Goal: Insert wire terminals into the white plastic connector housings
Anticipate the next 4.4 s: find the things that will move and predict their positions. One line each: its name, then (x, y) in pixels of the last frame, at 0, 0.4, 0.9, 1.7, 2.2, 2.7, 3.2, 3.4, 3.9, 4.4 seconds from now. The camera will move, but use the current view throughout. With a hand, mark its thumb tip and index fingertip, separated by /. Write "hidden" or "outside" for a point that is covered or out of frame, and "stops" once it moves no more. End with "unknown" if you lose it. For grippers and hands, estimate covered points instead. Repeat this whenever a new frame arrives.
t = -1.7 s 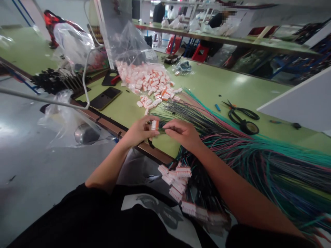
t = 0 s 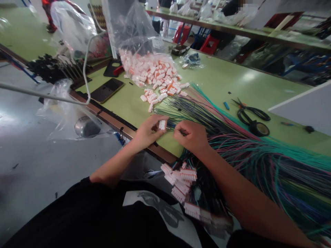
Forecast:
blue wire: hidden hidden hidden hidden (187, 125) (181, 125) (170, 128) (170, 128) (169, 129) (167, 130)
left hand: (164, 130)/(169, 119) (166, 132)/(168, 121) (166, 132)/(167, 121) (162, 138)/(166, 125) (162, 131)/(164, 124) (164, 129)/(165, 121) (164, 129)/(166, 121) (165, 129)/(166, 121) (166, 129)/(166, 121) (166, 131)/(167, 123)
right hand: (175, 130)/(175, 134) (175, 128)/(176, 133) (171, 131)/(171, 134) (185, 128)/(184, 129) (188, 125)/(187, 127) (185, 124)/(183, 128) (171, 129)/(170, 133) (173, 129)/(173, 133) (172, 129)/(172, 134) (169, 132)/(168, 137)

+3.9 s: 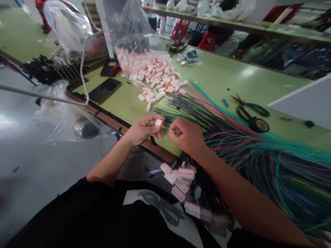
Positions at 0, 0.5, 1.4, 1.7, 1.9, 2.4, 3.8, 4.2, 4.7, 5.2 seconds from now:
white and orange connector housing: (159, 123) (159, 125) (159, 129) (158, 129) (158, 127) (159, 127) (158, 125) (158, 126) (161, 129) (160, 134)
blue wire: (168, 128) (166, 130) (173, 134) (173, 135) (172, 133) (173, 133) hidden hidden hidden hidden
yellow-green wire: hidden hidden hidden (194, 120) (197, 118) (196, 117) (168, 128) (166, 130) (167, 130) (174, 138)
left hand: (164, 128)/(164, 120) (165, 130)/(165, 122) (163, 134)/(165, 127) (162, 134)/(165, 127) (161, 132)/(164, 125) (163, 132)/(164, 124) (163, 131)/(163, 121) (165, 131)/(163, 124) (166, 134)/(165, 126) (163, 140)/(165, 132)
right hand: (171, 128)/(171, 133) (168, 131)/(167, 136) (181, 119)/(177, 123) (197, 121)/(194, 123) (199, 119)/(196, 120) (196, 119)/(194, 119) (172, 128)/(171, 132) (168, 130)/(169, 135) (167, 131)/(165, 135) (205, 120)/(201, 122)

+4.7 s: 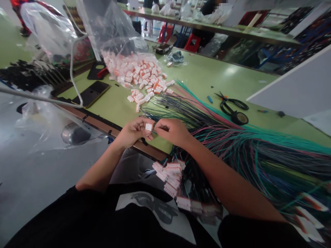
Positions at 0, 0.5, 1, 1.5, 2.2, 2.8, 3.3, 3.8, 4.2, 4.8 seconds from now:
yellow-green wire: (156, 129) (162, 136) (162, 133) hidden hidden hidden hidden hidden hidden hidden
black wire: hidden (190, 116) (194, 112) (192, 110) (157, 127) (156, 127) (156, 128) (164, 133) hidden hidden
gray wire: hidden hidden hidden hidden hidden hidden hidden (195, 105) (203, 109) (201, 103)
left hand: (154, 132)/(153, 125) (151, 138)/(153, 131) (151, 134)/(153, 126) (152, 129)/(152, 120) (151, 129)/(153, 121) (153, 129)/(154, 123) (155, 131)/(155, 124) (156, 134)/(157, 127) (156, 135)/(157, 128) (154, 128)/(155, 120)
right hand: (156, 130)/(155, 133) (192, 116)/(189, 118) (192, 113)/(188, 115) (192, 108)/(192, 112) (160, 127)/(160, 130) (158, 127)/(160, 132) (157, 128)/(158, 132) (191, 110)/(187, 110) (203, 112)/(200, 113) (201, 103)/(200, 105)

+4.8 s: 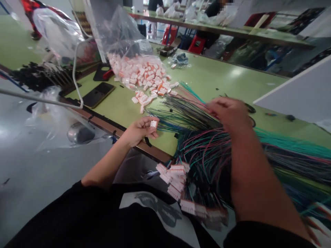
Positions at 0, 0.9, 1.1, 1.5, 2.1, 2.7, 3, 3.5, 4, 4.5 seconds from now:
gray wire: (206, 105) (163, 125) (163, 127) (162, 127) (160, 127) (168, 133) hidden hidden hidden hidden
gray wire: hidden hidden hidden hidden hidden hidden (205, 115) (214, 114) (256, 96) (165, 125)
left hand: (159, 130)/(159, 121) (159, 130)/(159, 122) (159, 131)/(159, 122) (159, 130)/(158, 122) (159, 129)/(157, 123) (159, 133)/(159, 127) (159, 135)/(159, 128) (160, 134)/(159, 126) (158, 132)/(158, 124) (158, 131)/(159, 123)
right hand: (207, 105)/(205, 108) (165, 126)/(163, 130) (168, 127)/(168, 131) (167, 126)/(167, 131) (164, 126)/(164, 134) (183, 115)/(179, 118) (209, 118)/(205, 120) (217, 114)/(213, 114) (234, 97)/(234, 98) (166, 125)/(165, 126)

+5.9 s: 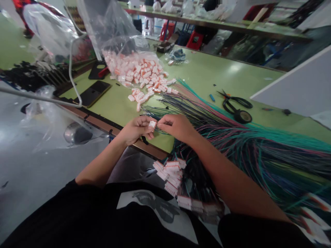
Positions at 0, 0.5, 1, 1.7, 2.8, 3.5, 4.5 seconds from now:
gray wire: (158, 125) (167, 132) hidden hidden hidden hidden hidden
pink wire: hidden (220, 113) (237, 105) (163, 121) (158, 124) (167, 129) (168, 130)
right hand: (160, 123)/(159, 126) (221, 116)/(217, 116) (236, 107)/(230, 105) (165, 122)/(163, 123) (161, 125)/(160, 129) unknown

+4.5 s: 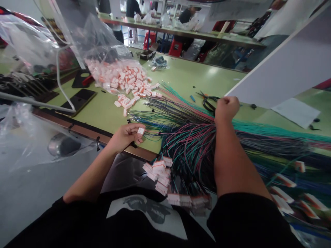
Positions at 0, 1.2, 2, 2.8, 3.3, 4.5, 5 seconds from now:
white and orange connector housing: (141, 131) (140, 129) (140, 129) (140, 128) (149, 106) (193, 95) (188, 96)
teal wire: hidden (149, 127) (146, 127) (147, 125) (157, 116) (186, 103) (182, 104)
left hand: (144, 136)/(145, 129) (144, 133)/(142, 126) (144, 132)/(142, 127) (144, 131)/(142, 125) (148, 109)/(152, 101) (183, 108)/(184, 112) (179, 111)/(178, 111)

